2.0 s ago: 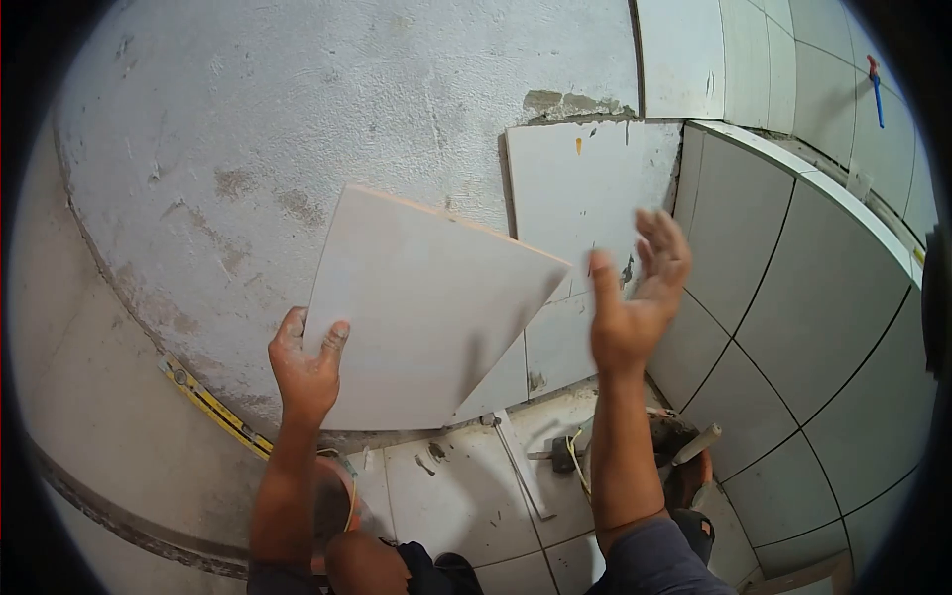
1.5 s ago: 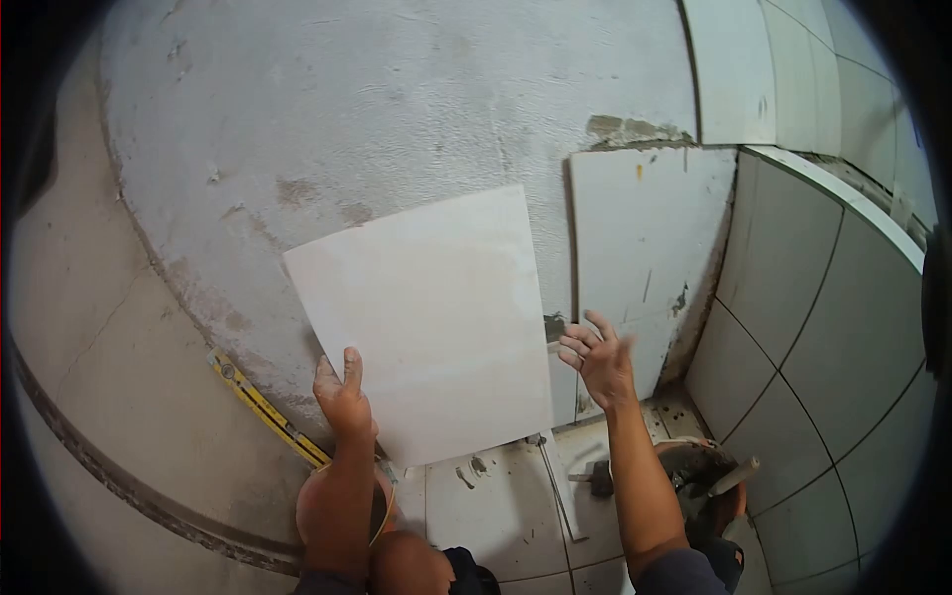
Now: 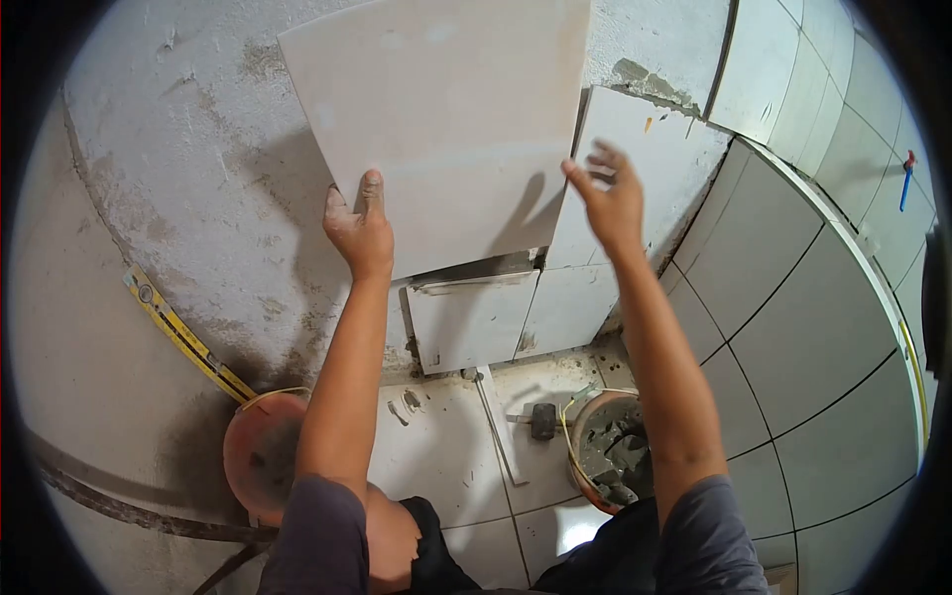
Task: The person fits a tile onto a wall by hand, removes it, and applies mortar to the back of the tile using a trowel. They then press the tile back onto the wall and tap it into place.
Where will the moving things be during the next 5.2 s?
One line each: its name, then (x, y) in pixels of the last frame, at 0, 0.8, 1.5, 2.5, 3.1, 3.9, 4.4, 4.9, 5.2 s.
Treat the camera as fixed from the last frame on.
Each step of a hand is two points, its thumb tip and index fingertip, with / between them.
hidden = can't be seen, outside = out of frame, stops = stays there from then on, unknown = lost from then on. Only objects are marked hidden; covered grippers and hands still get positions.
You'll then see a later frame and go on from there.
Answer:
large pale ceramic tile: (451, 134) (471, 163) (481, 169) stops
left hand: (373, 168)/(364, 173) (408, 180)/(395, 191) (418, 187)/(405, 200) (415, 185)/(395, 198) (416, 186)/(394, 200) (394, 193)/(395, 200) stops
right hand: (563, 164)/(595, 146) (542, 206)/(560, 195) (544, 219)/(563, 202) (520, 262)/(518, 266) (518, 258)/(516, 269) stops

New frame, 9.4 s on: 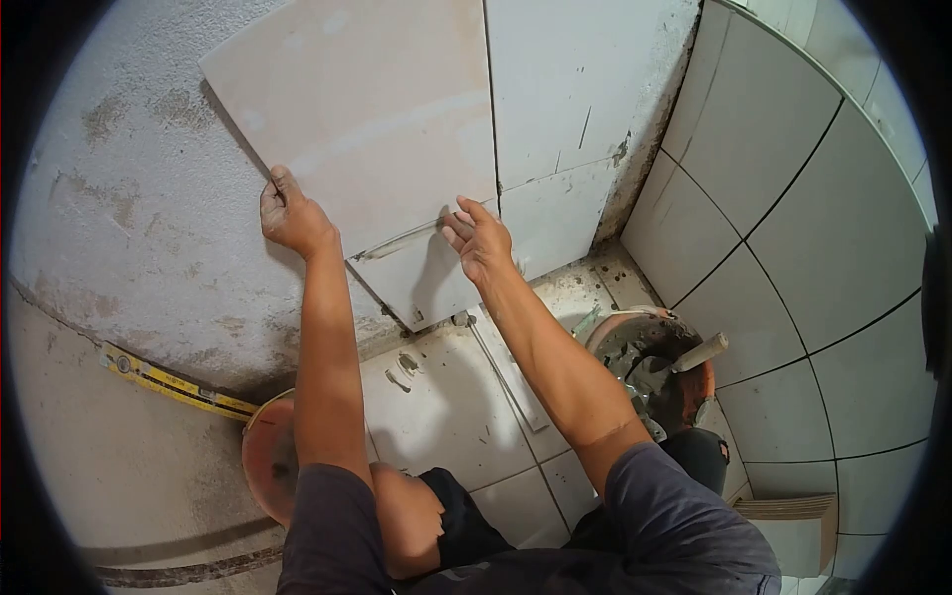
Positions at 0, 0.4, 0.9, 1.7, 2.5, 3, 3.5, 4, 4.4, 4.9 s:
large pale ceramic tile: (376, 109) (376, 107) (365, 108) (790, 293) (659, 357) (585, 350) (464, 382) (505, 403) (499, 429) (502, 423)
flat putty knife: hidden (642, 419) (642, 419) (642, 419) hidden hidden (643, 426) (631, 416) (632, 408) (682, 411)
left hand: (276, 168)/(287, 171) (278, 174)/(291, 178) (232, 176)/(252, 174) (610, 164)/(602, 168) (528, 423)/(556, 360) (436, 422)/(453, 366) (359, 502)/(355, 452) (412, 470)/(424, 435) (427, 492)/(430, 450) (431, 482)/(439, 448)
right hand: (461, 199)/(467, 203) (460, 213)/(467, 211) (495, 222)/(475, 238) (791, 365)/(707, 325) (752, 415)/(735, 360) (715, 410)/(719, 401) (657, 428)/(663, 411) (648, 438)/(650, 421) (656, 434)/(658, 418) (715, 426)/(712, 406)

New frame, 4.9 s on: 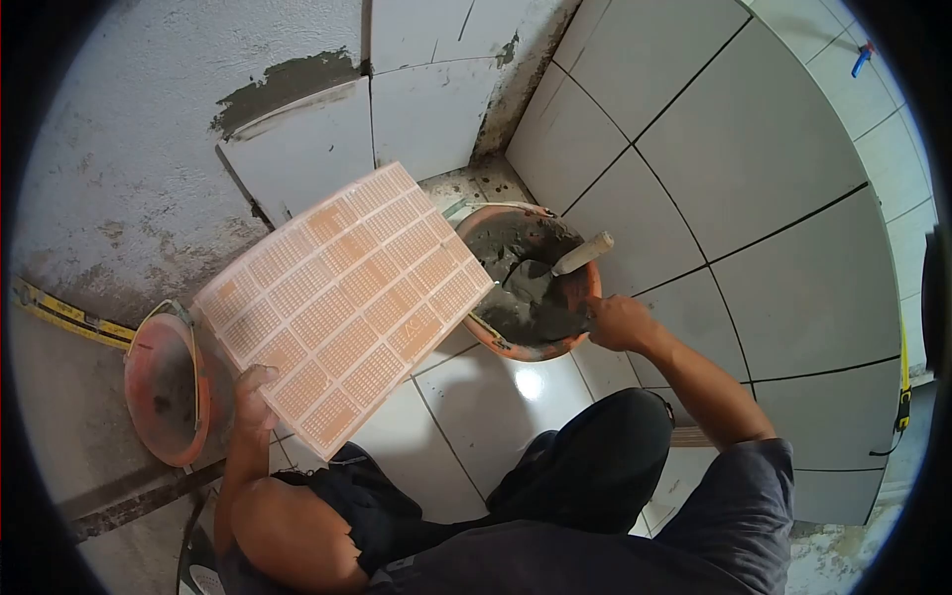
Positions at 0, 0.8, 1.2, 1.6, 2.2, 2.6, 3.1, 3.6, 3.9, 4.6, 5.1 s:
large pale ceramic tile: (345, 305) (377, 331) (378, 329) (381, 329) (375, 334) (398, 329) (373, 335) stops
flat putty knife: (562, 320) (404, 299) (466, 305) (524, 208) (162, 349) (172, 362) hidden hidden hidden hidden hidden
wooden-handled masonry trowel: (556, 269) (556, 269) (556, 269) (556, 269) (556, 269) (556, 269) (552, 266) (567, 286) (567, 222) (557, 258) (539, 287)
left hand: (268, 371)/(281, 335) (313, 382)/(328, 350) (319, 385)/(331, 353) (322, 387)/(332, 359) (339, 382)/(345, 367) (351, 407)/(359, 390) (301, 389)/(317, 362) (297, 388)/(309, 360) (297, 388)/(310, 362) (300, 388)/(310, 358) (294, 384)/(307, 355)
right hand: (599, 332)/(595, 312) (462, 323)/(446, 298) (516, 322)/(503, 303) (568, 213)/(558, 213) (161, 347)/(156, 342) (170, 350)/(165, 340) (561, 261)/(565, 259) (595, 296)/(594, 276) (600, 223)/(588, 210) (591, 269)/(595, 261) (555, 284)/(559, 283)

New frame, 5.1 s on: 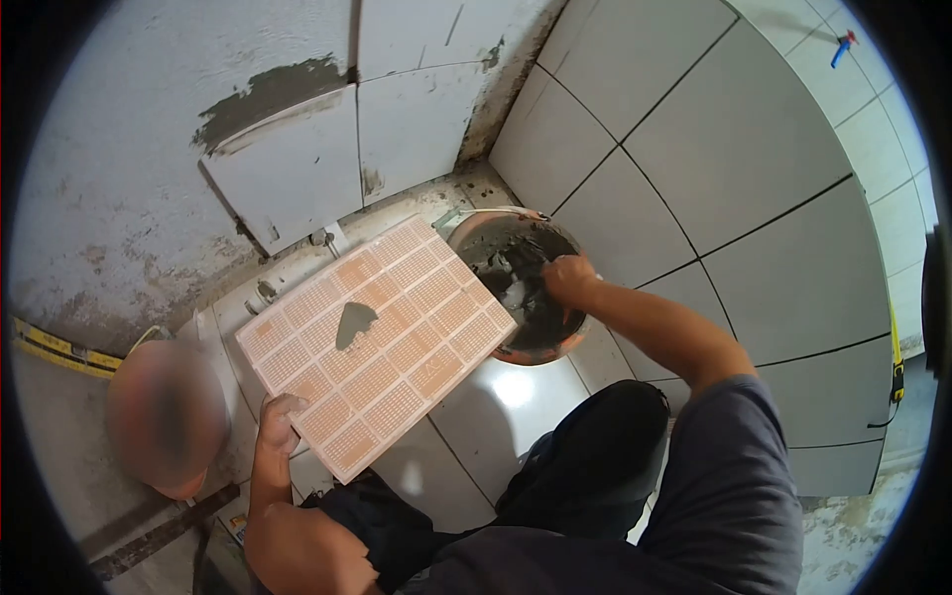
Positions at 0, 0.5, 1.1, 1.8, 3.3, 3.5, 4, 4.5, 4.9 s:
wooden-handled masonry trowel: (538, 286) (561, 287) (542, 284) (527, 294) (354, 330) (363, 343) (342, 332) (399, 357) (562, 242)
left hand: (301, 403)/(311, 373) (292, 406)/(301, 376) (293, 404)/(299, 380) (293, 406)/(301, 386) (299, 402)/(310, 392) (308, 405)/(314, 402) (301, 403)/(308, 402) (305, 404)/(317, 393) (300, 411)/(315, 388)
right hand: (554, 282)/(557, 281) (576, 297)/(573, 292) (557, 293)/(557, 292) (532, 303)/(540, 301) (443, 342)/(421, 314) (442, 347)/(417, 327) (429, 352)/(410, 330) (474, 368)/(450, 341) (600, 249)/(592, 234)

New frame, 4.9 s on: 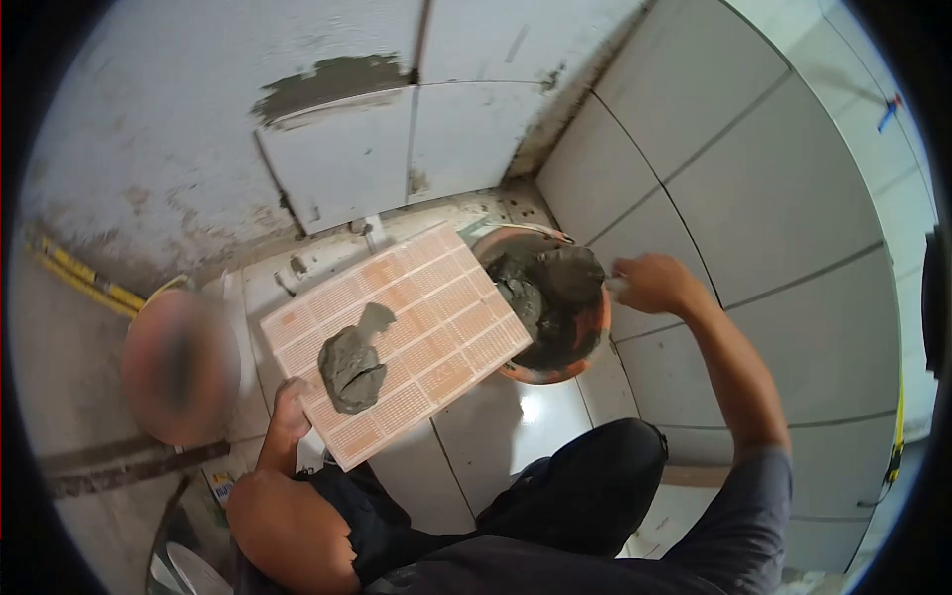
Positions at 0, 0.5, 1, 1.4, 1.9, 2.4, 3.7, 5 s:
wooden-handled masonry trowel: (589, 278) (547, 288) (560, 306) (550, 320) (542, 315) (567, 300) (403, 348) (521, 298)
right hand: (625, 292)/(620, 275) (572, 307)/(568, 301) (587, 321)/(585, 315) (564, 336)/(564, 331) (552, 317)/(556, 312) (600, 317)/(601, 304) (478, 366)/(453, 345) (571, 335)/(562, 317)

